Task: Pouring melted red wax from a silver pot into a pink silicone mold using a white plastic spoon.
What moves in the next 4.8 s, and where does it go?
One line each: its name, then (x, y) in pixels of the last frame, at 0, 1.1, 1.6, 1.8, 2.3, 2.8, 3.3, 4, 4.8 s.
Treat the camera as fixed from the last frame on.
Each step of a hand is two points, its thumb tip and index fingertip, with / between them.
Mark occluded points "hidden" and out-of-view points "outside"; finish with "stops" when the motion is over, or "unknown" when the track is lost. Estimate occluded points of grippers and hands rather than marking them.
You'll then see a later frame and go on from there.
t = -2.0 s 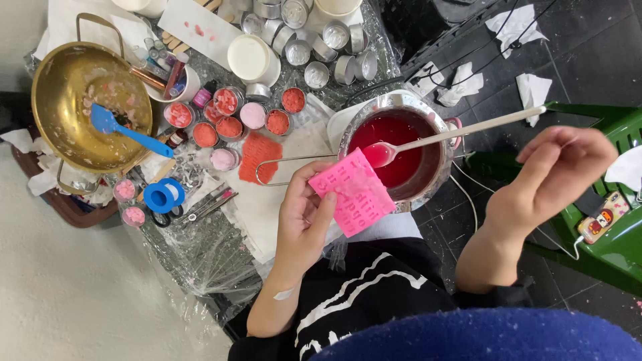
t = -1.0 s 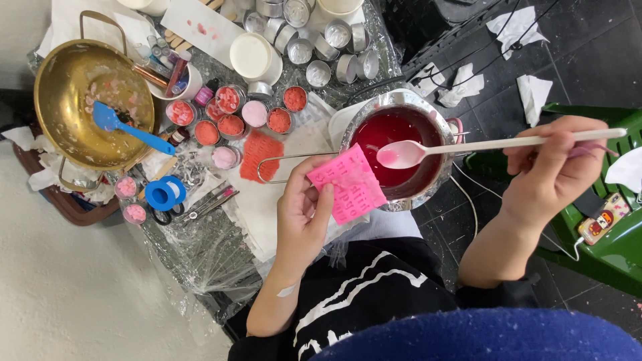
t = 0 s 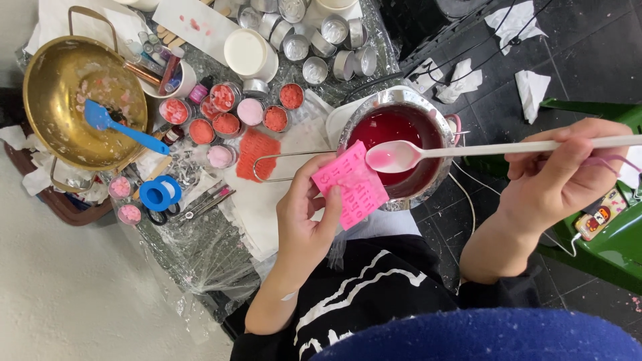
pink silicone alphabet mold: (350, 185) (350, 185) (350, 186) (351, 188) (361, 190) (362, 191) (364, 192) (367, 191) (378, 183)
long white plastic spoon: (508, 147) (520, 147) (466, 140) (487, 139) (515, 148) (514, 155) (517, 161) (528, 168) (538, 171)
pink tweezers: (594, 162) (617, 166) (525, 140) (565, 135) hidden hidden hidden hidden hidden
left hand: (339, 187)/(332, 157) (336, 188)/(330, 158) (333, 189)/(323, 155) (332, 188)/(323, 154) (345, 187)/(342, 153) (347, 190)/(343, 154) (346, 189)/(344, 154) (352, 188)/(350, 149) (356, 179)/(348, 131)
right hand: (581, 138)/(566, 138) (605, 146)/(578, 144) (516, 122)/(507, 130) (549, 117)/(530, 128) (614, 138)/(580, 138) (612, 148)/(578, 148) (624, 154)/(583, 151) outside/(610, 164) outside/(594, 187)

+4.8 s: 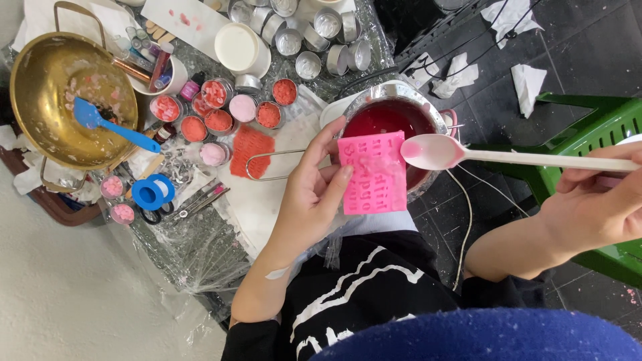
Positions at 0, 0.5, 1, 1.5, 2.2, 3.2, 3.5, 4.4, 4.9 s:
pink silicone alphabet mold: (373, 173) (377, 175) (377, 176) (375, 176) (354, 165) (350, 153) stops
long white plastic spoon: (534, 159) (531, 162) (535, 165) (531, 166) (506, 139) (537, 136) (519, 145) (524, 142) (480, 133)
pink tweezers: hidden hidden hidden hidden (575, 157) (608, 157) (620, 157) (562, 146) (536, 142)
left hand: (350, 169)/(342, 121) (356, 169)/(354, 121) (356, 169)/(354, 124) (355, 169)/(355, 127) (333, 169)/(328, 137) (327, 169)/(313, 152) stops
right hand: outside/(589, 175) outside/(600, 171) outside/(596, 188) outside/(605, 179) (570, 130)/(558, 128) (628, 130)/(593, 134) (619, 138)/(584, 134) outside/(602, 141) (526, 119)/(516, 125)

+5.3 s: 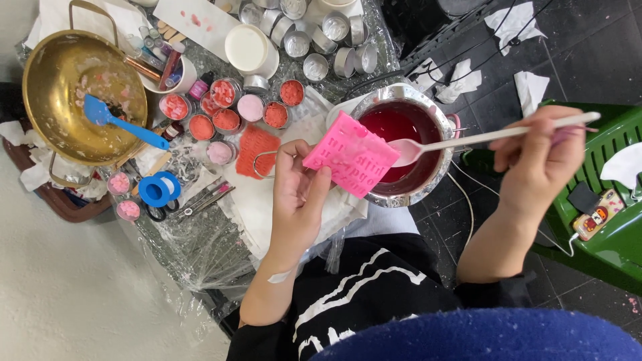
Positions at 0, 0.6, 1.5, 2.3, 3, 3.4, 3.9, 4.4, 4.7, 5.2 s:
long white plastic spoon: (492, 135) (514, 149) (520, 153) (460, 124) stops
pink tweezers: (562, 134) hidden hidden (434, 167) (431, 161) (424, 162) (417, 163) (416, 161) (415, 160) (411, 162)
left hand: (328, 169)/(315, 151) (332, 168)/(317, 149) (327, 169)/(305, 133) (332, 171)/(316, 139) (336, 174)/(319, 141) (336, 174)/(319, 141) (337, 175)/(320, 141) stops
right hand: (546, 116)/(529, 125) (624, 141)/(586, 138) (623, 153)/(589, 145) (437, 159)/(441, 154) (432, 151)/(432, 150) (427, 159)/(419, 154) (416, 160)/(408, 153) (417, 154)/(410, 150) (414, 160)/(406, 150) (413, 159)/(404, 152)

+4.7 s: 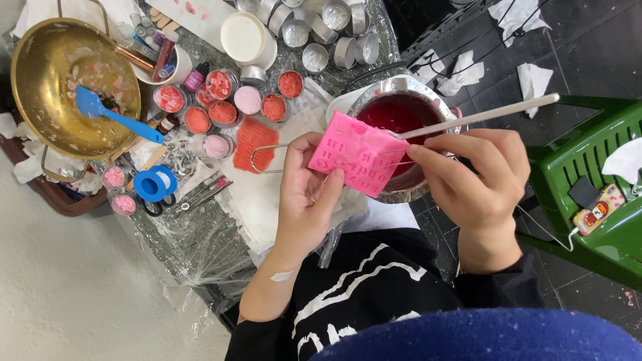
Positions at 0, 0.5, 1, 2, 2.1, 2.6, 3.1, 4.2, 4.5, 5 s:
pink silicone alphabet mold: (358, 153) (357, 154) (357, 155) (354, 154) (353, 154) (354, 156) (355, 157) (347, 155) (342, 157) (332, 163)
long white plastic spoon: (467, 119) (467, 119) (467, 119) (467, 119) (467, 119) (467, 119) (467, 119) (531, 138) (507, 142) (510, 138)
pink tweezers: (421, 157) (417, 159) (416, 158) (477, 162) (483, 163) (419, 164) (470, 158) (629, 154) (607, 152) (601, 148)
left hand: (342, 173)/(325, 136) (343, 173)/(326, 137) (343, 174)/(326, 137) (336, 171)/(322, 138) (337, 172)/(321, 138) (339, 174)/(324, 139) (338, 174)/(323, 140) (344, 175)/(316, 131) (344, 177)/(317, 134) (335, 183)/(299, 149)
right hand: (420, 157)/(413, 147) (419, 156)/(411, 149) (422, 158)/(409, 146) (539, 146)/(561, 125) (479, 147)/(487, 150) (412, 161)/(411, 163) (462, 145)/(471, 151) (628, 137)/(586, 138) (600, 140)/(563, 139) (604, 133)/(566, 134)

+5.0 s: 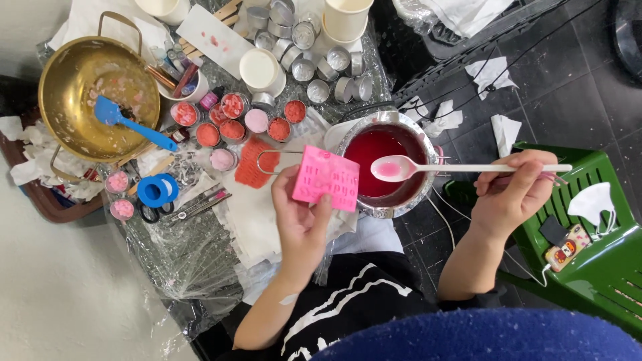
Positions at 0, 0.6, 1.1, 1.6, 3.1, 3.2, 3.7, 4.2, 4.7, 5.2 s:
pink silicone alphabet mold: (327, 178) (343, 179) (338, 175) stops
long white plastic spoon: (471, 167) (465, 166) (468, 170) (471, 170) (472, 178) (481, 179) (474, 186) (472, 189) (471, 172) (438, 138)
pink tweezers: (540, 178) (537, 175) (539, 183) (541, 186) hidden hidden hidden (536, 222) hidden hidden
left hand: (329, 197)/(299, 166) (336, 200)/(308, 166) (312, 196)/(289, 168) (306, 193)/(290, 172) (310, 193)/(295, 174) (310, 193)/(296, 174) (312, 193)/(297, 174) (312, 193)/(298, 174) (303, 193)/(289, 177) (304, 195)/(295, 180)
right hand: (540, 165)/(514, 167) (529, 163)/(506, 164) (530, 171)/(512, 169) (532, 174)/(513, 169) (535, 193)/(522, 177) (543, 199)/(529, 179) (533, 211)/(527, 189) (530, 214)/(523, 191) (513, 175)/(510, 167) (494, 125)/(519, 110)

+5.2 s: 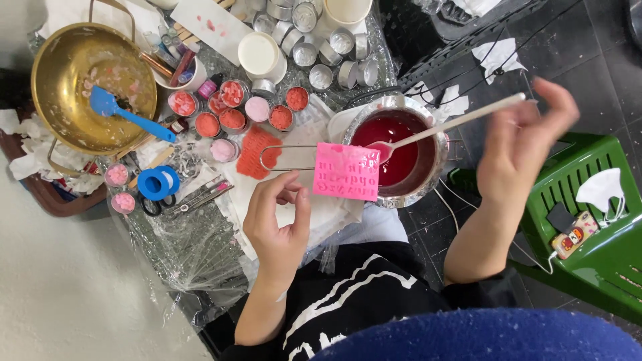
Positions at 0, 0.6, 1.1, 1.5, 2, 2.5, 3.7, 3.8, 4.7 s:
pink tweezers: hidden (389, 163) (388, 159) (406, 168) (436, 177) (446, 166) (454, 164) (441, 168) (397, 146)
left hand: (303, 189)/(293, 174) (305, 188)/(296, 175) (305, 190)/(296, 176) (320, 190)/(315, 177) (405, 185)/(404, 174) (420, 196)/(414, 173) (413, 193)/(401, 178) (410, 190)/(395, 158) (369, 175)/(375, 148)
right hand: (502, 112)/(529, 95) (394, 167)/(389, 159) (396, 162)/(389, 156) (403, 164)/(404, 158) (432, 173)/(434, 171) (444, 160)/(446, 160) (454, 165)/(445, 162) (452, 167)/(435, 162) (393, 150)/(396, 145)

